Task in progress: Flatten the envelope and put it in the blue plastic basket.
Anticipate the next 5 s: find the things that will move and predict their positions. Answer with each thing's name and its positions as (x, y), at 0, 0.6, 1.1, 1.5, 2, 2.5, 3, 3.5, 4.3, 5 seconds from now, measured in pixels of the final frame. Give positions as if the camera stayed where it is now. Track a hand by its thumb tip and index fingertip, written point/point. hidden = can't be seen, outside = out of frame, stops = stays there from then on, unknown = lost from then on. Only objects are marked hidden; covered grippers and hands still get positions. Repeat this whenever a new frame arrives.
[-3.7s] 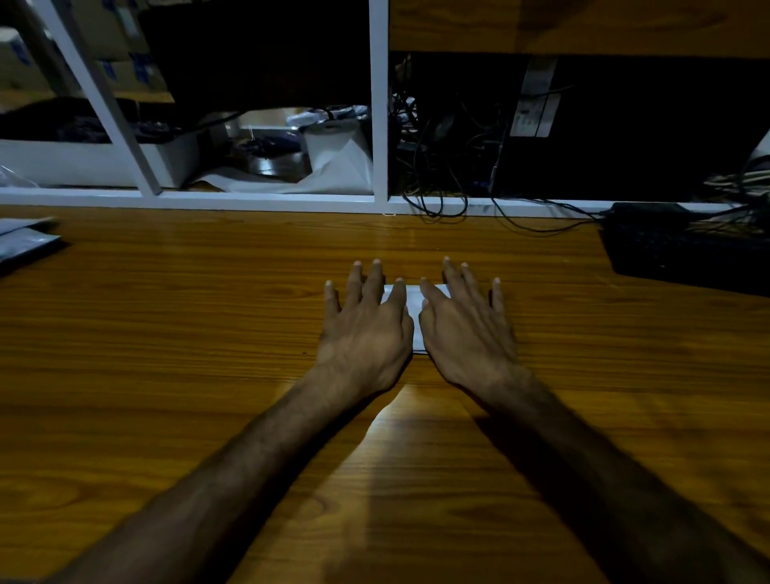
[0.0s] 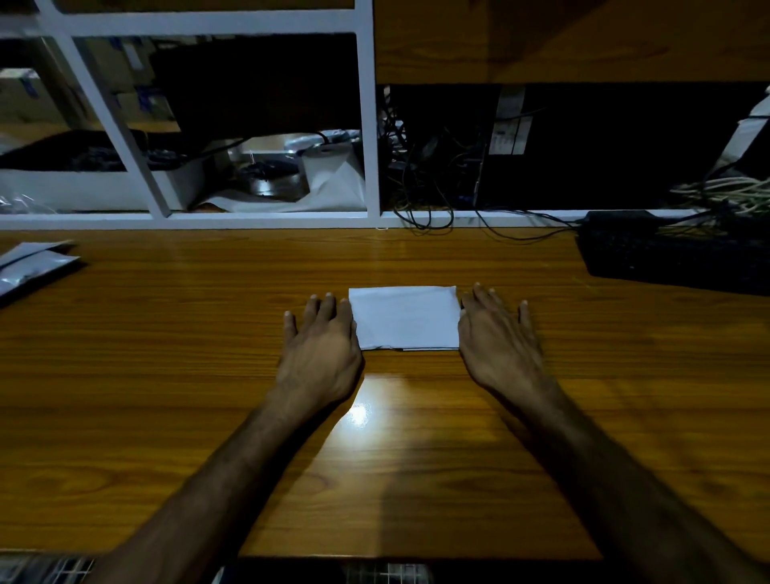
small white plastic envelope: (407, 318) (413, 324) (583, 475) outside outside outside outside outside hidden hidden
left hand: (351, 323)/(343, 303) (381, 332)/(378, 305) (497, 467)/(504, 417) outside outside outside outside outside outside (91, 398)/(102, 378)
right hand: (467, 313)/(467, 295) (447, 331)/(458, 304) (608, 496)/(634, 471) outside unknown

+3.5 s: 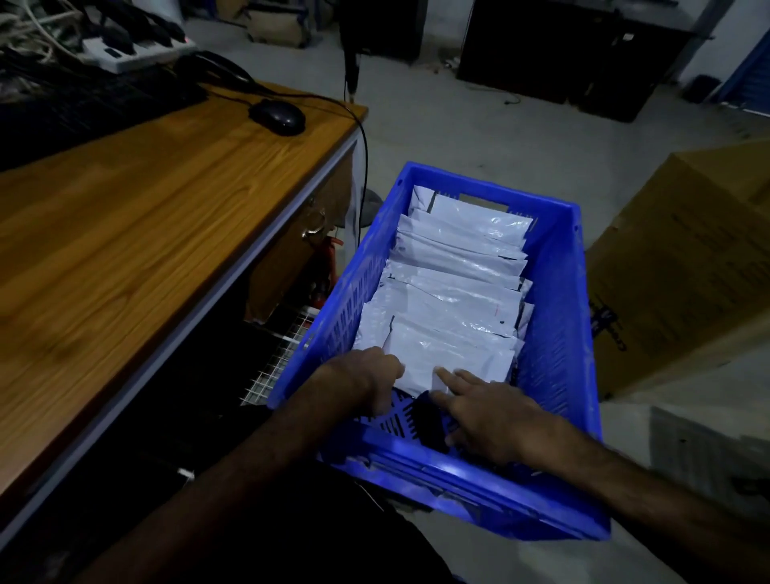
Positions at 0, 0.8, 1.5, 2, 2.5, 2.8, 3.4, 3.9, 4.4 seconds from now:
small white plastic envelope: (445, 359) (420, 435) hidden hidden hidden hidden hidden hidden hidden
left hand: (385, 403)/(396, 365) (143, 397)/(157, 353) unknown
right hand: (447, 434)/(425, 381) (251, 323)/(234, 308) unknown

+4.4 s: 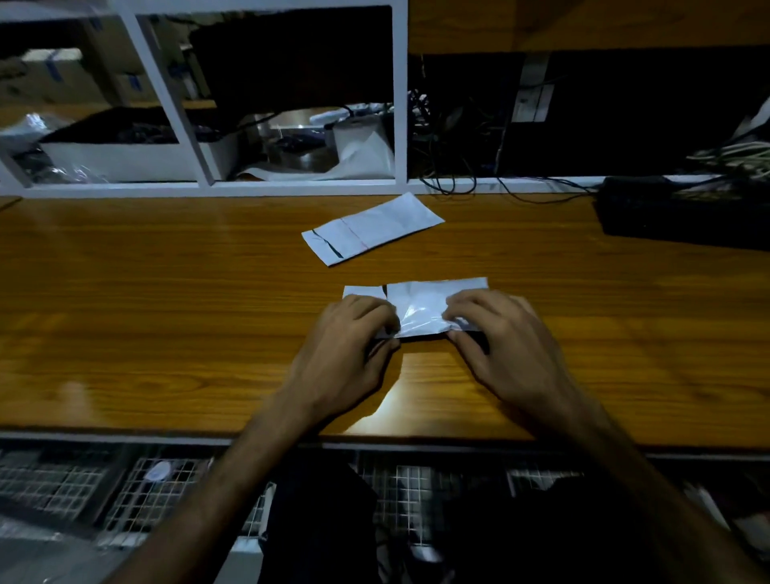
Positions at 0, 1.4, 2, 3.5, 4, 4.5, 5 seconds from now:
left hand: (395, 343)/(393, 330) (429, 320)/(414, 282) (421, 308)/(397, 279) (414, 311)/(343, 281) (378, 309)/(331, 284) (343, 316)/(328, 289) (389, 288)/(381, 294)
right hand: (453, 334)/(447, 316) (412, 325)/(420, 279) (419, 307)/(427, 278) (417, 308)/(481, 274) (425, 308)/(486, 275) (493, 299)/(503, 277) (461, 279)/(461, 280)

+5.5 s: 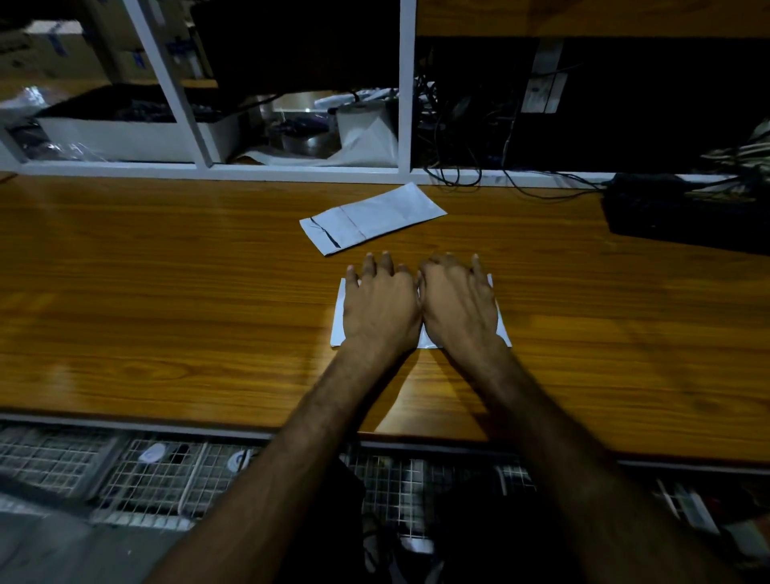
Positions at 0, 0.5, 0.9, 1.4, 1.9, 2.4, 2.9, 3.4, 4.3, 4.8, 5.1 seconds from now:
left hand: (421, 287)/(399, 267) (408, 298)/(393, 264) (399, 295)/(383, 260) (370, 296)/(356, 262) (359, 293)/(348, 267) (341, 294)/(333, 271) (391, 303)/(391, 282) (426, 319)/(415, 281) (421, 314)/(374, 274) (414, 312)/(348, 271) (376, 306)/(331, 276)
right hand: (422, 281)/(422, 281) (427, 287)/(426, 276) (443, 284)/(441, 273) (465, 283)/(460, 273) (480, 284)/(476, 275) (502, 292)/(498, 280) (468, 298)/(462, 282) (429, 322)/(424, 285) (426, 314)/(474, 274) (431, 313)/(492, 274) (459, 307)/(498, 276)

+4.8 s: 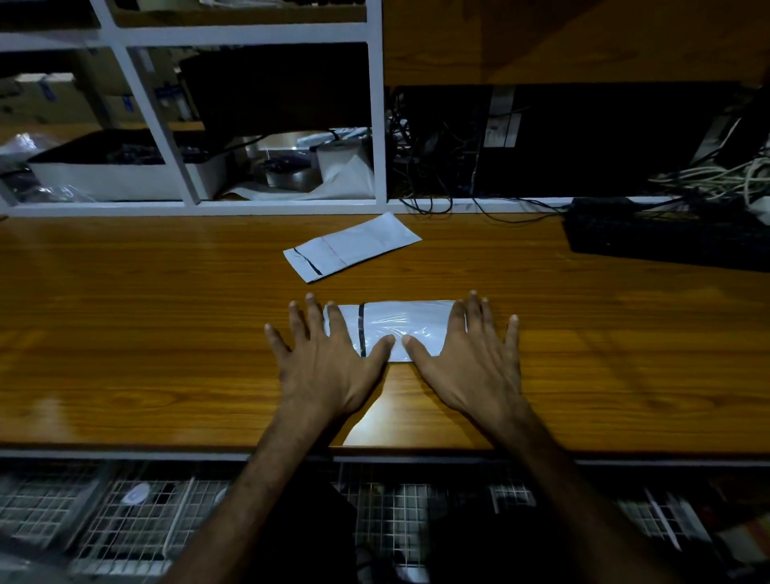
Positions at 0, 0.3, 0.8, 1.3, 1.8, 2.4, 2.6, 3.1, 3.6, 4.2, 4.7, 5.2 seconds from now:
white envelope with thick black stripe: (398, 331) (398, 331) (394, 331) (401, 330) (430, 328) outside outside outside outside outside outside outside
left hand: (390, 331)/(329, 297) (355, 327)/(314, 301) (322, 346)/(300, 318) (370, 332)/(342, 301) (405, 322)/(379, 282) outside outside outside outside outside outside (554, 352)/(565, 337)
right hand: (406, 332)/(462, 293) (432, 325)/(467, 295) (473, 328)/(478, 301) (439, 334)/(467, 298) (453, 321)/(454, 298) outside outside outside outside outside outside (749, 410)/(728, 375)

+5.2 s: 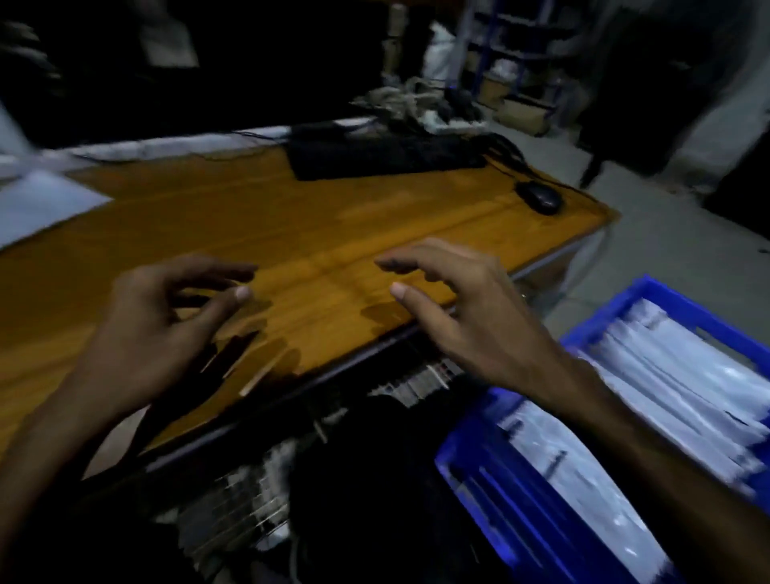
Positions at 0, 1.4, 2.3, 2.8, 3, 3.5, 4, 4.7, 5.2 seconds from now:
white envelope with thin red line: (36, 205) outside (57, 285) (50, 309) (66, 313) (86, 310) (79, 281) (86, 278) (90, 278)
left hand: (249, 288)/(262, 269) outside outside/(27, 312) (27, 364)/(38, 342) (78, 312)/(85, 299) (80, 303)/(85, 283) (76, 264)/(72, 244) (66, 259)/outside (3, 270)/outside
right hand: (399, 283)/(385, 259) (55, 227)/(55, 203) (105, 313)/(100, 276) (141, 319)/(135, 301) (103, 301)/(89, 289) (89, 315)/(71, 269) (76, 270)/(67, 239) (76, 252)/(120, 221) (147, 236)/(163, 208)

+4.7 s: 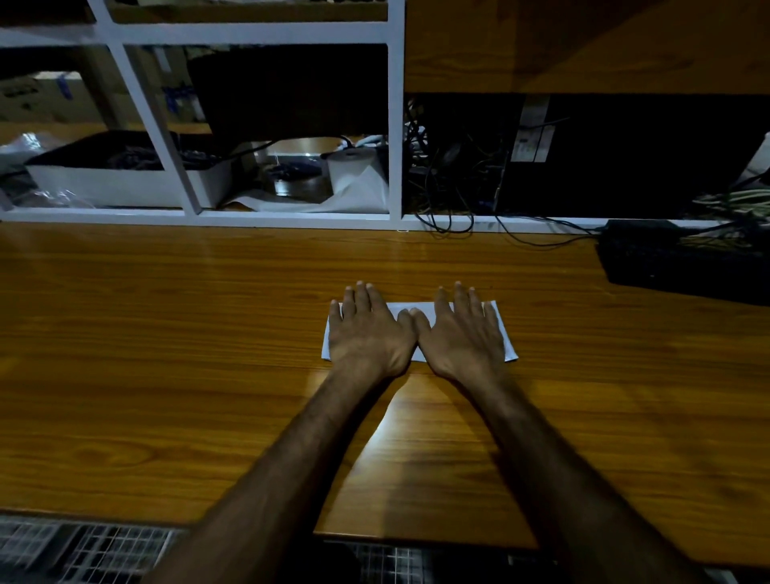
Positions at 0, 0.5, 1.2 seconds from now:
left hand: (405, 308)/(366, 283) (368, 304)/(341, 280) (332, 299)/(305, 279)
right hand: (414, 306)/(442, 284) (461, 305)/(476, 281) (491, 302)/(501, 284)

